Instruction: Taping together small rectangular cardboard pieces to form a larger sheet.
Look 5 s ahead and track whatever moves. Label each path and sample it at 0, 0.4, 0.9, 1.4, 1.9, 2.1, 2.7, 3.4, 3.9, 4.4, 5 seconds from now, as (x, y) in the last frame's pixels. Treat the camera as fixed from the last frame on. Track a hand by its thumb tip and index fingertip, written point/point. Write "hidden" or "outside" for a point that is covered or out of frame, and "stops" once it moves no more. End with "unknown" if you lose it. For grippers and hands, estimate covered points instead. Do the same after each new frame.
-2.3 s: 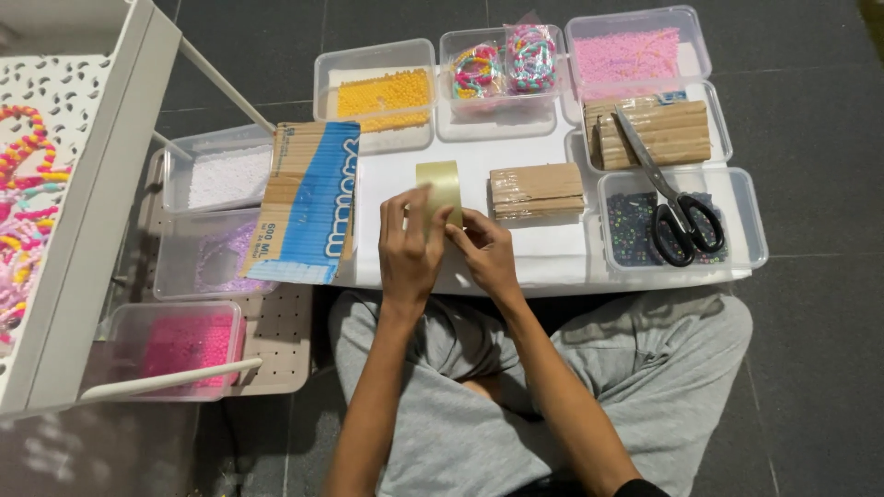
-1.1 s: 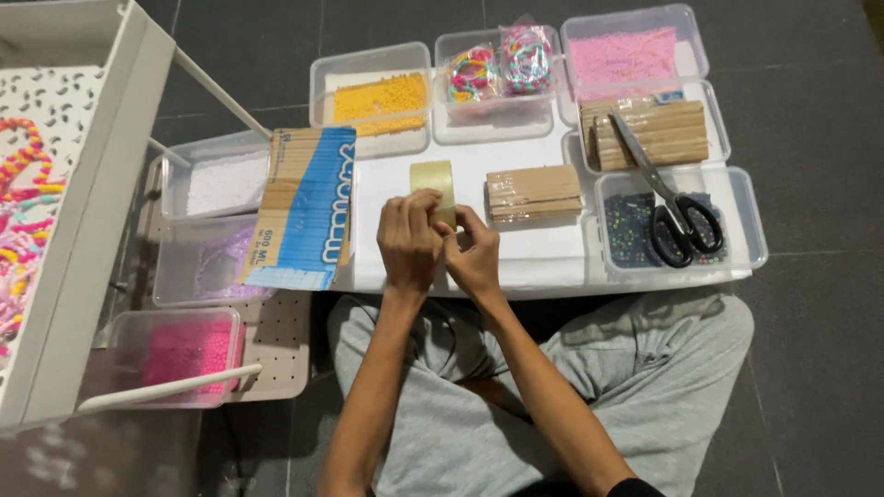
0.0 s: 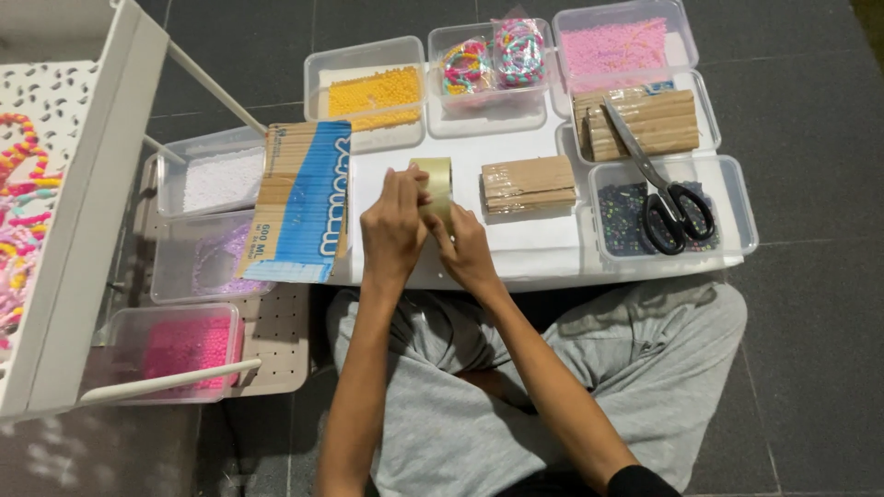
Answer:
roll of clear tape: (432, 191) (437, 193) (435, 194) (436, 198) (437, 199) (441, 202) (442, 199) (446, 199) (442, 195) (443, 205) (447, 202)
left hand: (426, 189)/(423, 191) (430, 186)/(428, 188) (437, 200)/(437, 186) (434, 178)/(430, 203) (438, 188)/(429, 200) (444, 198)/(432, 197) (450, 184)/(432, 180) (449, 184)/(455, 174) (446, 187)/(456, 177) (437, 208)/(453, 182) (454, 187)/(459, 189)
right hand: (425, 217)/(431, 219) (428, 213)/(438, 220) (431, 214)/(439, 223) (429, 213)/(437, 224) (432, 211)/(439, 222) (431, 211)/(439, 222) (429, 205)/(437, 220) (438, 212)/(451, 227) (505, 237)/(514, 224) (650, 234)/(671, 208) (638, 243)/(678, 194)

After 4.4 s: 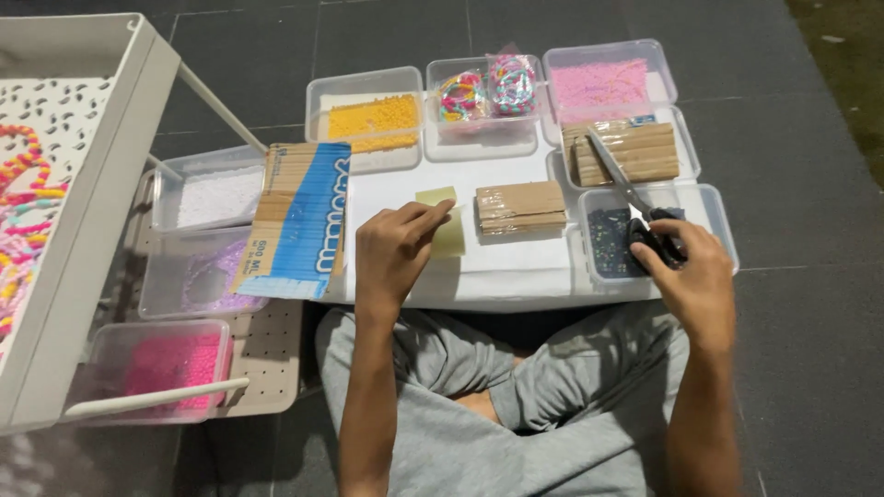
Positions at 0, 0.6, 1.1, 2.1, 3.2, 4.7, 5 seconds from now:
roll of clear tape: (441, 221) (445, 217) (452, 224) (459, 232) (460, 234) (458, 215) (431, 204)
black-handled scissors: (644, 208) (646, 208) (658, 202) (565, 227) (538, 217) (536, 205) (581, 187)
left hand: (434, 224)/(451, 199) (452, 203)/(457, 206) (459, 203)/(461, 197) (458, 215)/(465, 205) (453, 214)/(467, 212) (484, 236)/(442, 176) (441, 221)/(416, 175)
right hand: (636, 252)/(655, 228) (625, 261)/(661, 216) (648, 241)/(689, 199) (598, 305)/(577, 212) (553, 273)/(543, 205) (565, 245)/(542, 183) (588, 249)/(594, 173)

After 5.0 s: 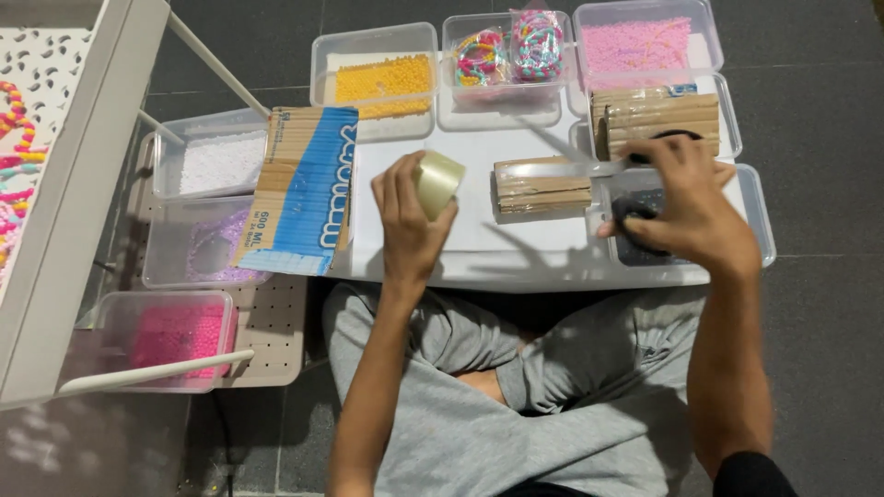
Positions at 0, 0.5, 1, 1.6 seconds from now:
black-handled scissors: (605, 170) (660, 171) (659, 181) (659, 181)
left hand: (449, 202)/(422, 152) (489, 208)/(482, 185) (477, 224)/(489, 211) (516, 241)/(522, 222)
right hand: (607, 238)/(621, 154) (657, 221)/(687, 176) (649, 240)/(663, 223) (526, 236)/(526, 221)

